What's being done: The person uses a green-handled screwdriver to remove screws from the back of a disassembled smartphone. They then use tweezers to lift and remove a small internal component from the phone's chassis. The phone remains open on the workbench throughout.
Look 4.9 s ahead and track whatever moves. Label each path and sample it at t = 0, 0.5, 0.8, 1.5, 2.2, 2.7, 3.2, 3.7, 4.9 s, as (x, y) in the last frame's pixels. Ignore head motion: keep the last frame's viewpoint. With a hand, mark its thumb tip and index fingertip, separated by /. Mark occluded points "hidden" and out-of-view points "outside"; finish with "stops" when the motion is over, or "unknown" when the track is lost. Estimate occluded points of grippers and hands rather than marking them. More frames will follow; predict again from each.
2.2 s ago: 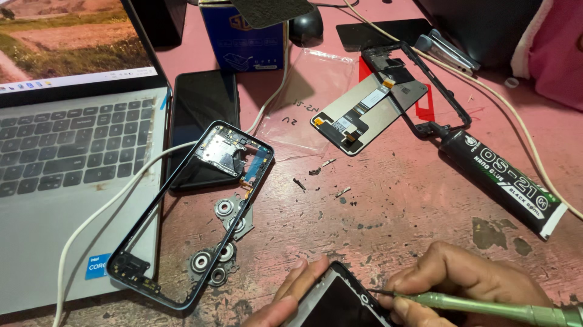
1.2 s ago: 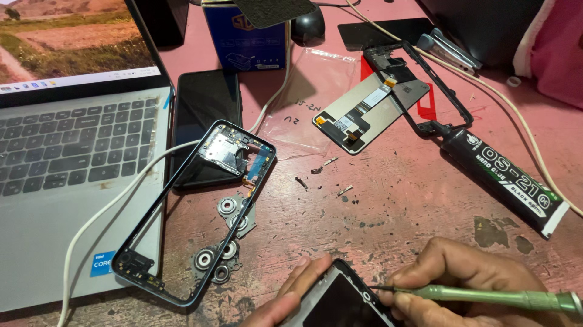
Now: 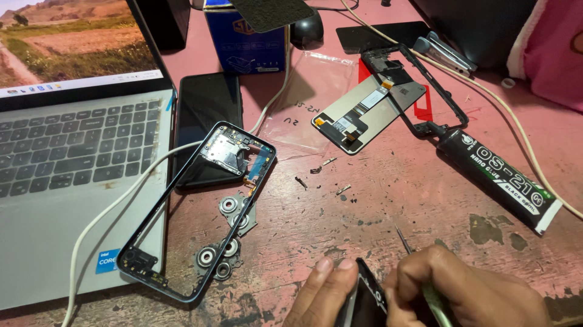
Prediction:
green-handled screwdriver: (435, 302) (442, 294) (432, 299) (448, 286) (424, 291) (433, 290) (453, 281) (438, 283) (463, 277)
right hand: (393, 290)/(413, 292) (398, 300)/(425, 283) (393, 294)/(415, 284) (407, 294)/(421, 266) (386, 289)/(407, 271) (385, 287)/(411, 265) (392, 280)/(423, 255) (393, 298)/(413, 255) (392, 281)/(421, 248)

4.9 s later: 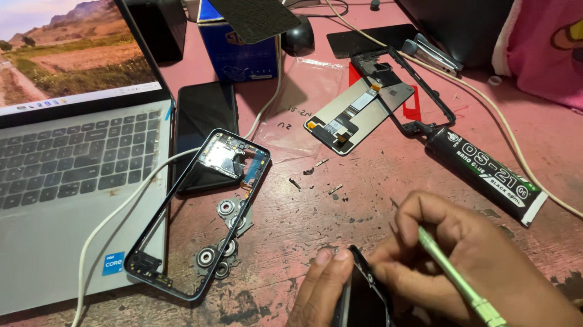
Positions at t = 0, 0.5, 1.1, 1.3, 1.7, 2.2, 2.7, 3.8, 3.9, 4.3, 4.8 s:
green-handled screwdriver: (448, 268) (434, 279) (432, 265) (430, 278) (447, 288) (474, 274) (439, 298) (445, 294) (439, 289) (450, 279) (441, 257)
phone chassis with silver plate: (363, 296) (361, 296) (359, 300) (359, 299) (358, 298) (353, 298) (356, 298) (348, 298) (349, 298) (342, 297) (337, 302)
left hand: (349, 299)/(338, 264) (349, 302)/(339, 264) (346, 302)/(334, 259) (340, 307)/(328, 257) (318, 312)/(326, 256) (307, 295)/(324, 252) (317, 308)/(326, 253) (310, 297)/(325, 248) (310, 293)/(324, 244) (295, 278)/(333, 245) (300, 279)/(331, 247)
right hand: (381, 274)/(408, 242) (388, 292)/(407, 253) (369, 268)/(391, 239) (389, 300)/(406, 257) (395, 281)/(427, 267) (407, 247)/(434, 235) (379, 279)/(417, 287) (385, 279)/(426, 269) (385, 277)/(424, 265) (377, 265)/(417, 252) (374, 261)/(413, 238)

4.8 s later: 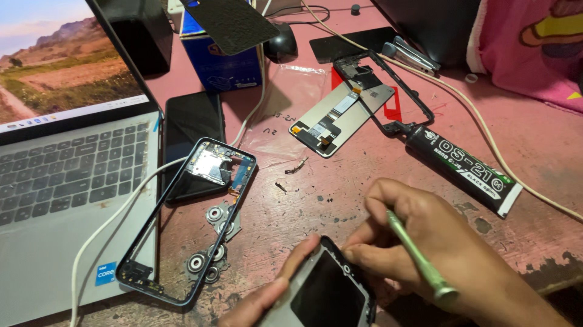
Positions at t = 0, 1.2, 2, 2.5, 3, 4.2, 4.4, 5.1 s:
green-handled screwdriver: (414, 249) (439, 243) (454, 223) (457, 230) (457, 231) (453, 236) (462, 238) (423, 254)
phone chassis with silver plate: (319, 298) (270, 271) (295, 174) (292, 185) (288, 195) (315, 261) (315, 265) (323, 272)
left hand: (283, 278)/(315, 246) (312, 276)/(332, 257) (294, 233)/(255, 202) (251, 224)/(187, 180) (268, 240)/(197, 177) (326, 291)/(279, 230) (314, 285)/(274, 236) (287, 285)/(285, 248)
right hand: (352, 256)/(388, 232) (383, 243)/(402, 224) (385, 202)/(414, 196) (384, 207)/(415, 202) (382, 209)/(414, 201) (390, 231)/(408, 214) (396, 235)/(416, 216) (382, 238)/(404, 235)

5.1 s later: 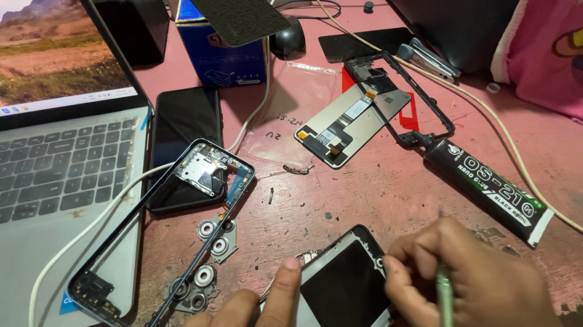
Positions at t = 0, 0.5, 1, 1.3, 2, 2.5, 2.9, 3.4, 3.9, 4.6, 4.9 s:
green-handled screwdriver: (445, 289) (493, 258) (471, 277) (450, 261) (443, 248) (443, 243) (433, 233) (429, 222) (423, 240) (449, 249) (432, 283)
phone chassis with silver plate: (328, 300) (329, 298) (329, 298) (331, 302) (327, 311) (327, 314) (327, 320) stops
left hand: (286, 312)/(286, 270) (283, 312)/(286, 272) (282, 309)/(286, 268) (286, 309)/(285, 272) outside/(286, 278) outside/(284, 279) outside/(282, 282) outside/(281, 283) outside/(280, 282) outside/(284, 284) outside/(285, 286)
right hand: (395, 264)/(424, 265) (431, 236)/(455, 230) (403, 264)/(442, 246) (391, 258)/(429, 228) (390, 253)/(419, 218) (387, 254)/(416, 225) (378, 245)/(409, 214) (368, 224)/(396, 203) (382, 240)/(412, 218) (417, 250)/(443, 229) (398, 268)/(430, 244)

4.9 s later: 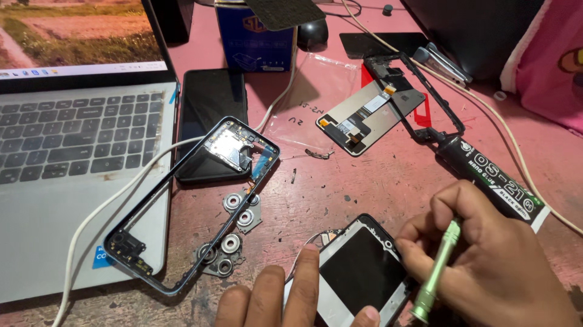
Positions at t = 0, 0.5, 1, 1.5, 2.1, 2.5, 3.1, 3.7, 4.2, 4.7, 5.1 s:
green-handled screwdriver: (440, 263) (439, 271) (459, 265) (477, 290) (436, 264) (464, 261) (451, 256) (512, 239) (464, 252) (443, 226) (430, 218)
phone chassis with silver plate: (345, 288) (345, 290) (347, 289) (343, 289) (345, 291) (344, 292) (346, 290) (345, 289) (351, 286) (336, 279) (341, 286)
left hand: (358, 309)/(304, 257) (356, 308)/(302, 262) (356, 307)/(301, 257) (355, 310)/(299, 259) (357, 311)/(303, 261) (357, 311)/(303, 259) (359, 308)/(303, 257) (353, 308)/(301, 259) (353, 305)/(298, 259) (353, 309)/(327, 265) (355, 321)/(381, 299)
right hand: (408, 249)/(440, 228) (405, 253)/(441, 231) (415, 256)/(446, 225) (429, 275)/(469, 273) (403, 250)/(440, 235) (415, 252)/(454, 231) (401, 242)/(436, 218) (456, 210)/(478, 203) (402, 236)/(445, 219) (391, 230)/(429, 210) (378, 214)/(418, 197)

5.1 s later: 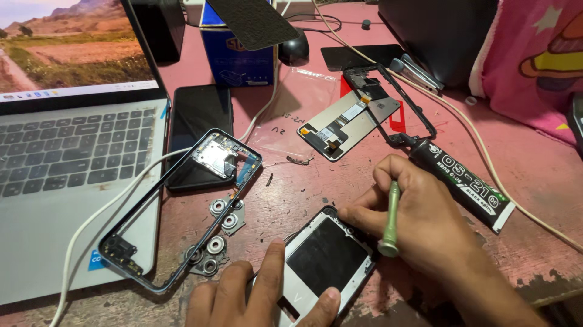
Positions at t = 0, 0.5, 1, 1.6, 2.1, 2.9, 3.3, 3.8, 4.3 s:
green-handled screwdriver: (393, 213) (439, 234) (397, 239) (443, 238) (393, 240) (394, 232) (436, 236) (448, 280) (444, 269)
left hand: (325, 311)/(345, 288) (326, 306)/(340, 281) (328, 303)/(341, 280) (328, 305)/(321, 266) (325, 296)/(276, 251) (328, 298)/(277, 259) (325, 298)/(277, 252) stops
right hand: (347, 212)/(381, 194) (386, 235)/(413, 212) (373, 210)/(395, 204) (390, 217)/(424, 209) (361, 233)/(393, 213) (369, 233)/(395, 209) (392, 212)/(406, 214) (394, 266)/(395, 250) (388, 260)/(384, 245)

